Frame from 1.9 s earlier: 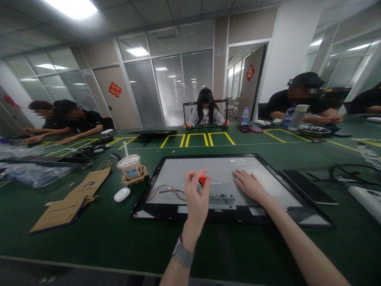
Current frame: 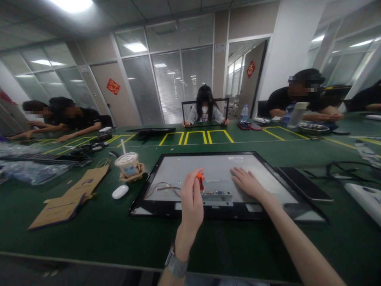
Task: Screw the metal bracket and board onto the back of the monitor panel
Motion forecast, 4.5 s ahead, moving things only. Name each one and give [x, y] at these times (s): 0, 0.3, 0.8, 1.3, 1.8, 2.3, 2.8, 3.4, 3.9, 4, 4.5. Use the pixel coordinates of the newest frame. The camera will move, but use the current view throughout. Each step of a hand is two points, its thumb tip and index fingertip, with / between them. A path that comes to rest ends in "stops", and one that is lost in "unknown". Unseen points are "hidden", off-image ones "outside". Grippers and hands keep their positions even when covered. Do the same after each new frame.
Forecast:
orange and black screwdriver: [201, 180] [209, 183] [200, 179] [196, 176] stops
left hand: [197, 178]/[203, 170] [205, 184]/[213, 174] [197, 179]/[202, 169] [192, 169]/[197, 163] [196, 170]/[198, 162] [198, 172]/[198, 165] [195, 172]/[199, 163] [198, 174]/[201, 164] [202, 177]/[203, 165] [203, 177]/[203, 168] [200, 178]/[200, 168]

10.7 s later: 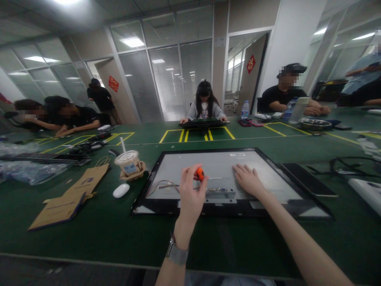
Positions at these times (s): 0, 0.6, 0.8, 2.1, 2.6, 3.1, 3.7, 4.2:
orange and black screwdriver: [200, 174] [199, 174] [200, 176] [194, 161] [189, 173] [184, 174] stops
metal bracket with circuit board: [219, 191] [219, 191] [219, 191] [219, 191] [219, 191] [219, 191] [217, 183] [216, 183]
left hand: [204, 177]/[202, 165] [202, 177]/[202, 164] [204, 178]/[202, 166] [190, 167]/[194, 155] [190, 175]/[191, 171] [202, 197]/[205, 179] [204, 189]/[207, 174] [203, 188]/[205, 173]
right hand: [237, 174]/[233, 167] [236, 174]/[233, 168] [237, 174]/[233, 167] [236, 174]/[232, 168] [235, 173]/[231, 169] [233, 197]/[224, 177] [231, 186]/[224, 171] [231, 188]/[224, 172]

